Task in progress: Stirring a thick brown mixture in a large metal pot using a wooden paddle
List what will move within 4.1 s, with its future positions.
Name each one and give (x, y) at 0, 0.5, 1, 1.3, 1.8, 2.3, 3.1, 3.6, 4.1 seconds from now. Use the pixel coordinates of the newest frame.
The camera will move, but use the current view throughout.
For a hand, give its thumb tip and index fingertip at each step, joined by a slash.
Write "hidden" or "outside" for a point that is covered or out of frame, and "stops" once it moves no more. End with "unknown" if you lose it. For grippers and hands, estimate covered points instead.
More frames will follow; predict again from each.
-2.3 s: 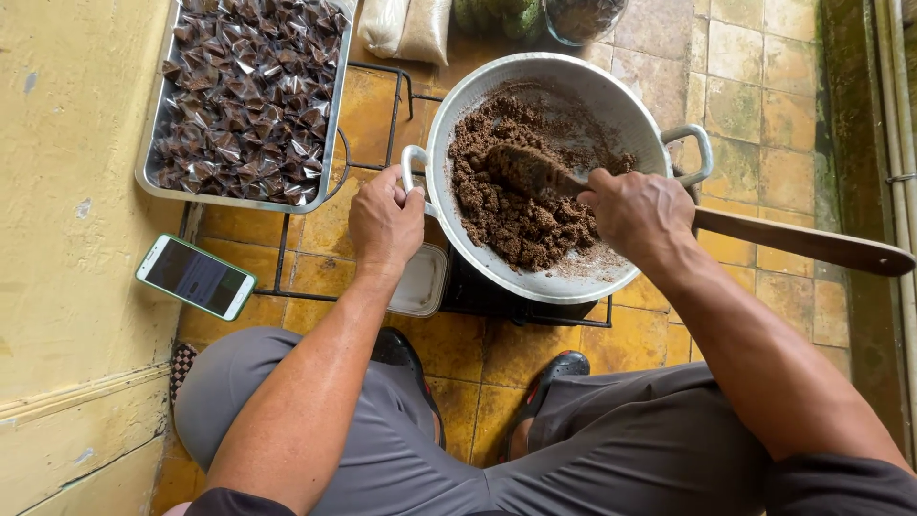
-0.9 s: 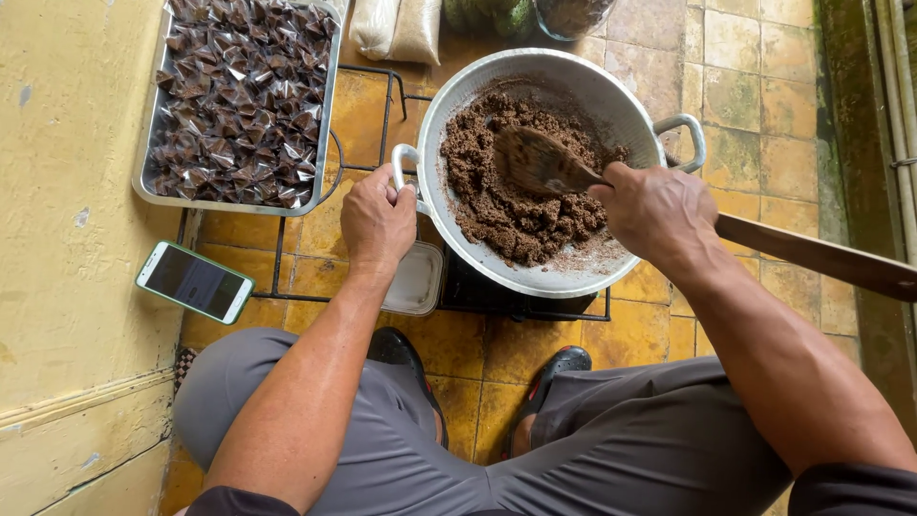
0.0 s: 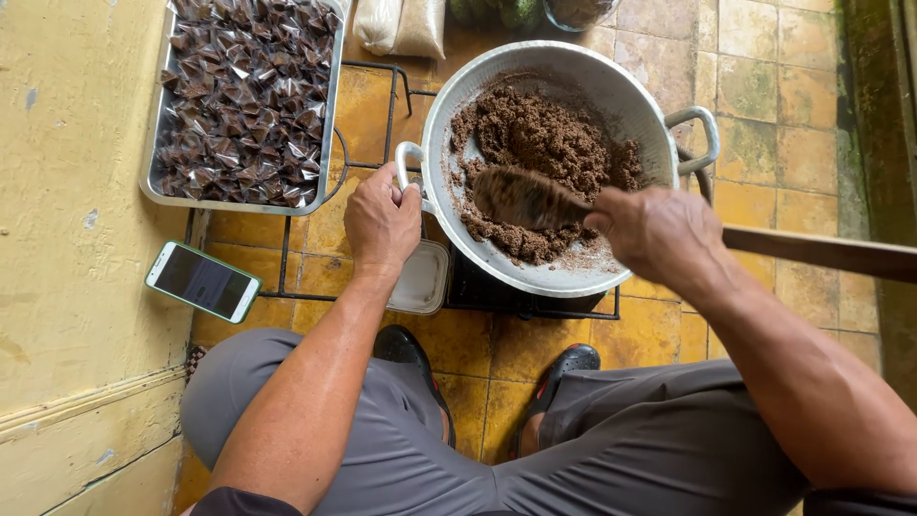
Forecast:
long wooden paddle: (728, 236) (750, 227) (695, 246) (744, 213) (734, 258) (734, 244) (768, 239) (748, 238) (776, 197)
left hand: (410, 190)/(395, 167) (406, 190)/(395, 166) (408, 187)/(399, 205) (408, 188)/(397, 205) (407, 190)/(396, 170) (407, 188)/(397, 167) (408, 189)/(400, 204) (412, 186)/(399, 172) (413, 186)/(397, 169)
right hand: (595, 207)/(616, 223) (628, 200)/(652, 213) (576, 225)/(601, 230) (628, 205)/(639, 210) (644, 248)/(638, 246) (626, 219)/(623, 222) (635, 200)/(660, 207) (634, 201)/(644, 212) (668, 159)/(679, 163)

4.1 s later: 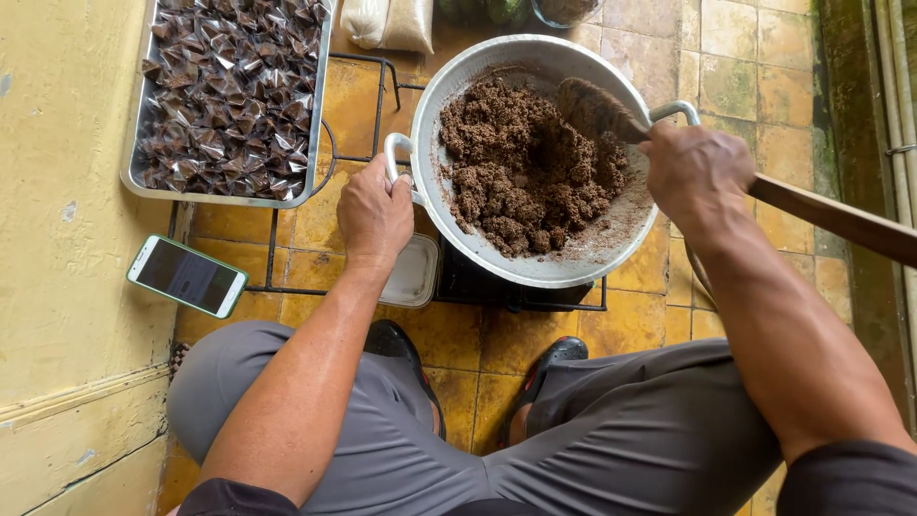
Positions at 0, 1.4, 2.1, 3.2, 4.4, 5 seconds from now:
long wooden paddle: (757, 188) (721, 229) (685, 220) (787, 231) (722, 225) (808, 232)
left hand: (403, 178)/(387, 161) (400, 177)/(382, 160) (400, 181)/(382, 157) (401, 180)/(394, 192) (399, 181)/(392, 193) (399, 181)/(392, 182)
right hand: (654, 151)/(664, 156) (616, 186)/(625, 199) (593, 198)/(592, 201) (657, 199)/(683, 212) (631, 219)/(618, 218) (700, 240)/(683, 238)

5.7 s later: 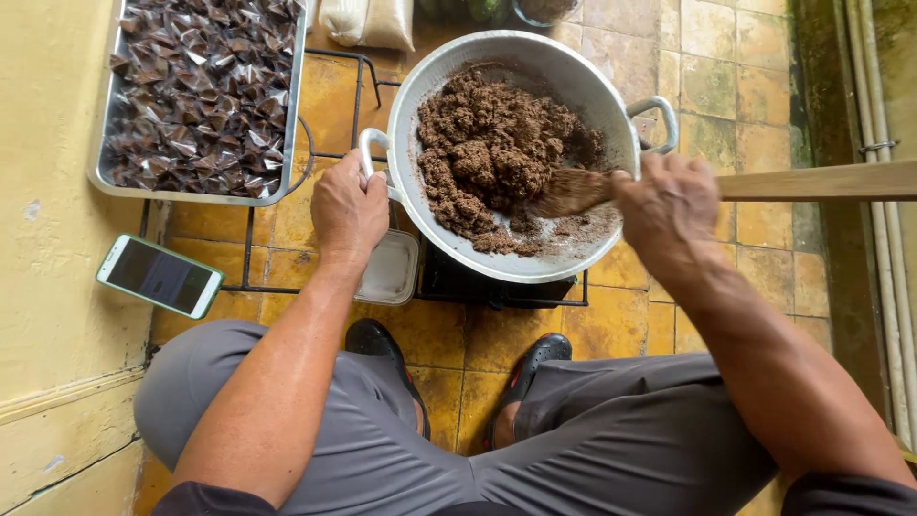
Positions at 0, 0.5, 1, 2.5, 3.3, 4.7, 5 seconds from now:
long wooden paddle: (745, 186) (703, 214) (694, 252) (700, 244) (664, 243) (664, 278) (748, 309)
left hand: (377, 177)/(362, 160) (374, 174)/(364, 162) (380, 178)/(366, 160) (378, 178)/(365, 168) (376, 183)/(371, 188) (370, 178)/(352, 154) (373, 180)/(359, 161)
right hand: (635, 192)/(634, 195) (590, 211)/(592, 220) (582, 246)/(575, 246) (624, 181)/(615, 187) (609, 183)/(604, 191) (599, 208)/(599, 226) (669, 234)/(662, 239)

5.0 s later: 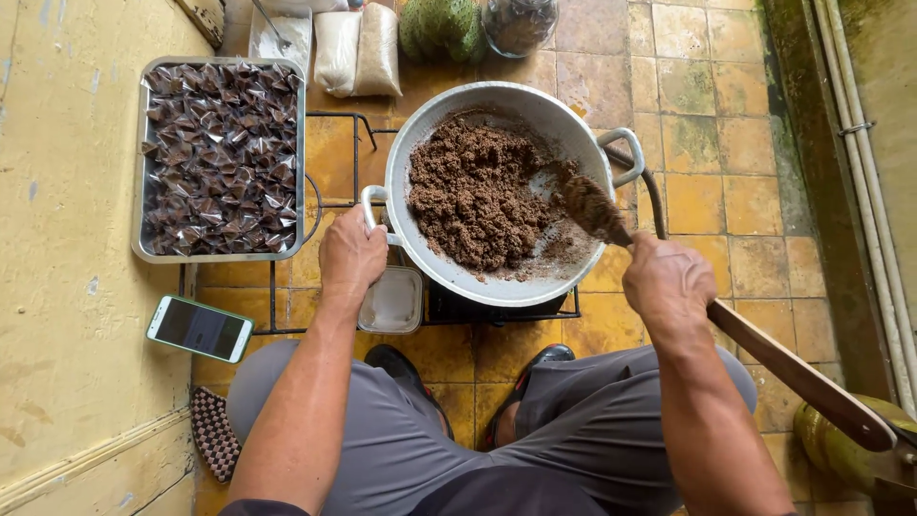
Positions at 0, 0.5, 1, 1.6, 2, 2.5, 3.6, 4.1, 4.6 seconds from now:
long wooden paddle: (718, 312) (678, 302) (644, 283) (614, 274) (655, 278) (575, 260) (591, 283) (710, 275) (677, 332)
left hand: (378, 229)/(364, 213) (378, 228)/(371, 220) (379, 229)/(372, 222) stops
right hand: (642, 251)/(638, 253) (602, 247)/(605, 252) (573, 238)/(568, 238) (550, 234)/(540, 234) (577, 232)/(582, 238) (510, 214)/(505, 208) (524, 243)/(528, 251) (617, 250)/(599, 245) (592, 296)/(568, 285)

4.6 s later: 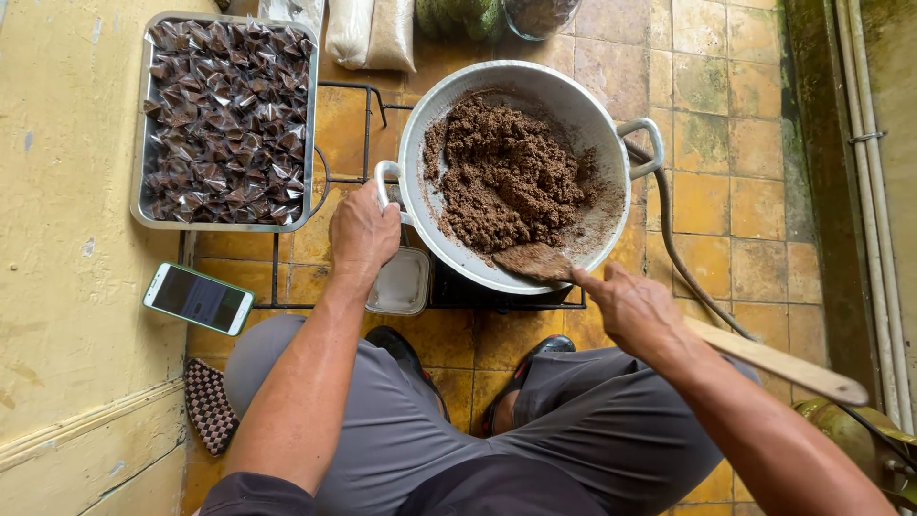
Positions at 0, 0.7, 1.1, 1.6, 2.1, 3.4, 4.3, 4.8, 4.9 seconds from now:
long wooden paddle: (688, 327) (614, 280) (623, 263) (592, 273) (697, 320) (561, 259) (664, 264) (599, 266) (638, 262)
right hand: (603, 286)/(579, 274) (568, 251)/(555, 232) (587, 219)/(578, 198) (539, 240)/(520, 215) (595, 285)/(574, 279) (516, 224)/(505, 202) (556, 245)/(542, 235) (527, 242)/(518, 231) (547, 248)/(530, 240)

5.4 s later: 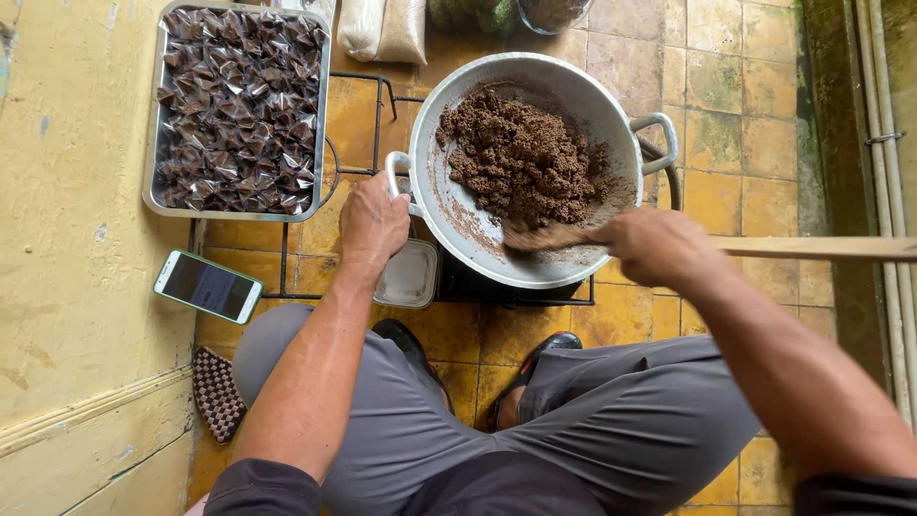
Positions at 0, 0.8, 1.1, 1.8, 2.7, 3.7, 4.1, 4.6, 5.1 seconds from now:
long wooden paddle: (722, 245) (688, 256) (776, 269) (703, 231) (760, 260) (703, 268) (755, 284) (738, 261) (724, 252)
right hand: (615, 244)/(596, 240) (590, 241)/(570, 240) (670, 243)/(638, 242) (641, 189)/(637, 188) (655, 224)/(644, 213) (634, 231)/(617, 222) (664, 265)/(670, 265) (649, 240)/(647, 233) (642, 228)/(642, 228)

